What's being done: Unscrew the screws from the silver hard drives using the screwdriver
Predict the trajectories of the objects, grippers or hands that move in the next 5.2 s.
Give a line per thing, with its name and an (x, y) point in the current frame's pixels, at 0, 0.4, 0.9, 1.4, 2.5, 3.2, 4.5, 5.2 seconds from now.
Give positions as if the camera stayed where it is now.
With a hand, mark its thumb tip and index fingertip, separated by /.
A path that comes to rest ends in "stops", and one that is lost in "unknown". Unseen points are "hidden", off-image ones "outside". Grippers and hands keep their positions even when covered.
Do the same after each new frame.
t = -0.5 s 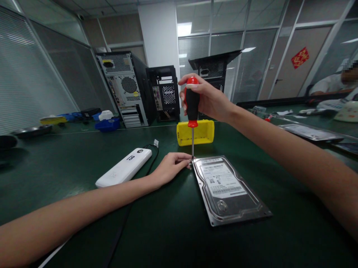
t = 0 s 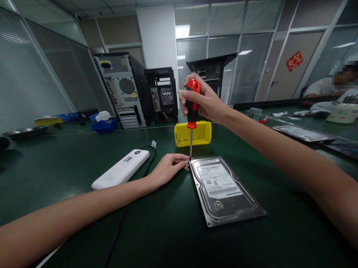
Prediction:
right hand: (183, 92)/(185, 86) (187, 85)/(183, 88) (189, 81)/(180, 86) (192, 76)/(181, 88) (183, 86)/(185, 88) stops

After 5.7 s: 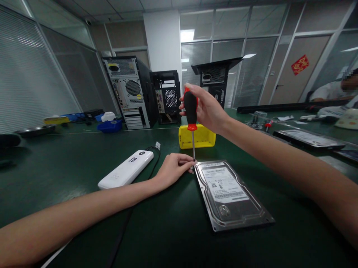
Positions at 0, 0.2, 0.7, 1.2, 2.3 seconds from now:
right hand: (189, 85)/(186, 90) (185, 89)/(192, 88) (184, 90)/(192, 89) (184, 92)/(189, 87) (189, 89)/(184, 89)

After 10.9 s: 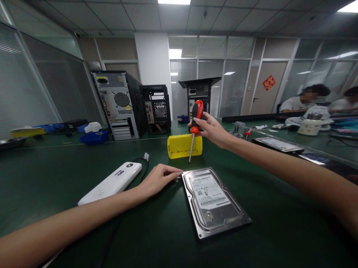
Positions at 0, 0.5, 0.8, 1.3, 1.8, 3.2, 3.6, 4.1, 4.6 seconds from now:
red and black screwdriver: (195, 129) (189, 133) (188, 135) (189, 134) (186, 134) (182, 133) (184, 133) stops
right hand: (195, 119)/(195, 116) (189, 126)/(189, 119) (188, 128)/(188, 120) (188, 127)/(189, 119) (184, 132)/(183, 120) (175, 130)/(175, 102) (181, 114)/(176, 103) (180, 116)/(183, 105) (182, 109)/(181, 108)

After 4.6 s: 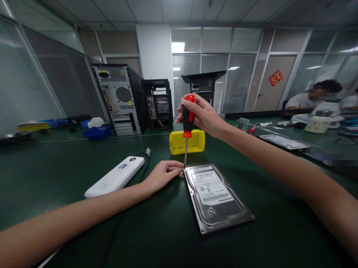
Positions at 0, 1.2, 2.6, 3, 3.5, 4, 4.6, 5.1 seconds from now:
right hand: (185, 102)/(184, 102) (178, 99)/(183, 98) (183, 97)/(182, 102) (183, 96)/(186, 102) (186, 92)/(183, 98) (188, 93)/(183, 100) (184, 97)/(184, 102) (181, 102)/(187, 100)

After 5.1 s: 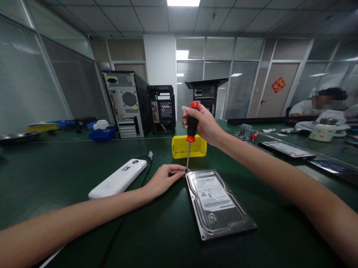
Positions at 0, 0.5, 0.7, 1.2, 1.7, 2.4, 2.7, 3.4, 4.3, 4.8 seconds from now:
left hand: (185, 173)/(190, 171) (185, 172)/(189, 167) (185, 171)/(188, 164) stops
right hand: (185, 108)/(190, 106) (192, 103)/(188, 105) (187, 107)/(193, 106) (188, 107)/(194, 107) (189, 106)/(194, 106) (188, 106)/(194, 107) (187, 106)/(192, 107) (193, 103)/(185, 104) (197, 102)/(187, 103) (196, 102)/(191, 103)

